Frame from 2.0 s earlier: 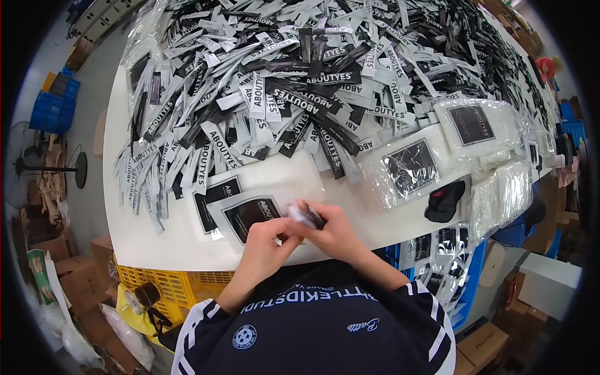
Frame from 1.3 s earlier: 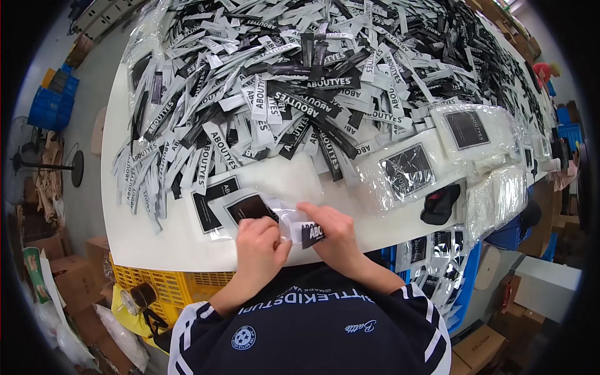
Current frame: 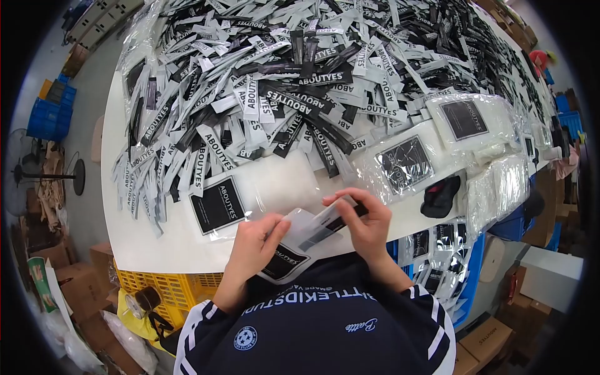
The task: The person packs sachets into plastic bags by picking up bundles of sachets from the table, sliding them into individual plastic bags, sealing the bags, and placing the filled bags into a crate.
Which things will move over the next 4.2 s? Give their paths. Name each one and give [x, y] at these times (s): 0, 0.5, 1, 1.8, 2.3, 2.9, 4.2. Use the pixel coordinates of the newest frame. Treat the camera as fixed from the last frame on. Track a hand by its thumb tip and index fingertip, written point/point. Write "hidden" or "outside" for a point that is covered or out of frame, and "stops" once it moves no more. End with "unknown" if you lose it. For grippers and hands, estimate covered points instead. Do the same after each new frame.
clear plastic bag with black label: [291, 247] [296, 257] [307, 241] [417, 249] hidden hidden hidden
left hand: [291, 226]/[286, 221] [306, 239]/[302, 239] [305, 230]/[301, 228] [339, 227]/[339, 219] [210, 366]/outside outside [255, 215]/[253, 203]
right hand: [334, 205]/[326, 196] [307, 255]/[309, 255] [323, 242]/[317, 233] [415, 242]/[428, 236] [430, 237]/[439, 232] [430, 238]/[432, 231] [305, 114]/[297, 106]

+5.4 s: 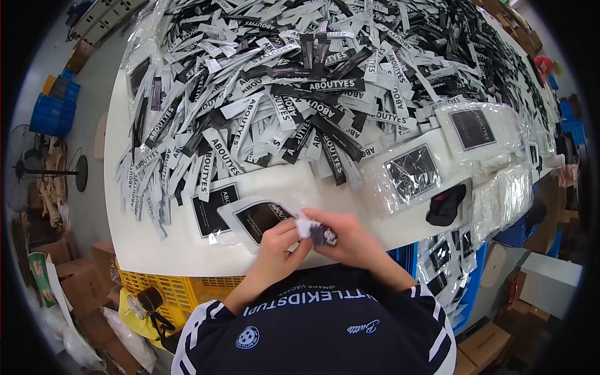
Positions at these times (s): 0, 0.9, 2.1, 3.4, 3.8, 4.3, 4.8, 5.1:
clear plastic bag with black label: [267, 223] [292, 242] [314, 256] hidden hidden hidden hidden hidden
bundle of black and white sachets: [322, 233] [360, 210] hidden hidden hidden hidden hidden hidden
clear plastic bag with black label: [258, 190] [258, 190] [258, 190] [258, 190] [258, 190] [257, 204] [244, 229] [276, 255]
bundle of black and white sachets: [337, 137] [337, 137] [337, 137] [337, 137] [352, 133] [364, 220] [344, 232] [318, 227]
left hand: [313, 239]/[310, 235] [326, 252]/[320, 211] [310, 251]/[305, 246] [283, 219]/[270, 192] [284, 223]/[267, 193] [273, 221]/[265, 201] [277, 235]/[272, 240] [299, 251]/[297, 257]
right hand: [312, 239]/[304, 211] [349, 207]/[345, 201] [326, 253]/[318, 243] [355, 179]/[358, 146] [354, 148]/[361, 144] [348, 205]/[346, 203] [318, 222]/[321, 222] [300, 240]/[299, 229]

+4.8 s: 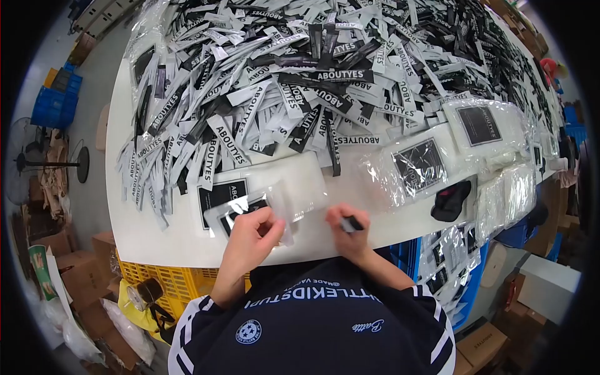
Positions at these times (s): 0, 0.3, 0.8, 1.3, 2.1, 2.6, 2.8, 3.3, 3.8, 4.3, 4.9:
clear plastic bag with black label: [249, 217] [282, 245] [283, 227] [308, 237] [298, 240] [306, 246] [303, 245] [305, 245] [302, 247] [359, 250] hidden
bundle of black and white sachets: [351, 223] [324, 217] [315, 247] [369, 230] [363, 213] [358, 217] [351, 215] [320, 239] hidden hidden hidden
bundle of black and white sachets: [334, 153] [334, 153] [334, 153] [334, 153] [334, 153] [334, 153] [334, 153] [334, 153] [334, 153] [334, 153] [329, 131]
left hand: [281, 225]/[277, 230] [304, 242]/[302, 248] [301, 239]/[298, 232] [333, 250]/[326, 221] [333, 252]/[320, 215] [299, 225]/[304, 219] [295, 224]/[300, 219] [303, 230]/[306, 225] [301, 227]/[299, 229] [341, 245]/[338, 237] [284, 219]/[274, 190]
right hand: [324, 213]/[326, 213] [305, 231]/[304, 220] [314, 241]/[305, 215] [342, 216]/[342, 212] [330, 216]/[317, 204] [345, 203]/[337, 213] [362, 202]/[360, 174] [339, 232]/[333, 225] [325, 242]/[318, 231] [377, 248]/[371, 239] [331, 142]/[331, 120]

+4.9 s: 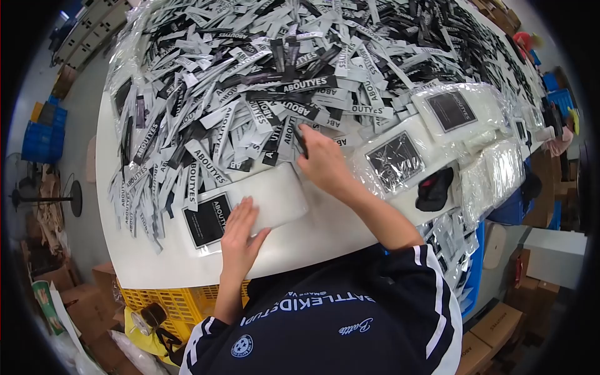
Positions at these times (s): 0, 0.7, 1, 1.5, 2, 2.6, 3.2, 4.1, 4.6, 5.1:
clear plastic bag with black label: [247, 208] [246, 208] [245, 213] [240, 225] [242, 236] [276, 247] [274, 244] [279, 250] [291, 259] [296, 245]
bundle of black and white sachets: [301, 141] [363, 147] [365, 218] [322, 222] [288, 244] [333, 220] [356, 223] [321, 218] hidden hidden
left hand: [267, 231]/[254, 203] [247, 222]/[244, 214] [251, 232]/[246, 239] [271, 234]/[266, 236] [285, 244]/[281, 230] [309, 262]/[304, 240] [305, 252]/[291, 213] [270, 231]/[269, 229] [287, 252]/[283, 250] [289, 234]/[289, 234]
right hand: [302, 151]/[301, 130] [341, 162]/[349, 155] [333, 201]/[334, 210] [298, 218]/[297, 213] [289, 245]/[271, 217] [298, 240]/[300, 229] [330, 202]/[330, 213] [312, 218]/[313, 192] [301, 249]/[299, 247] [309, 237]/[302, 231]

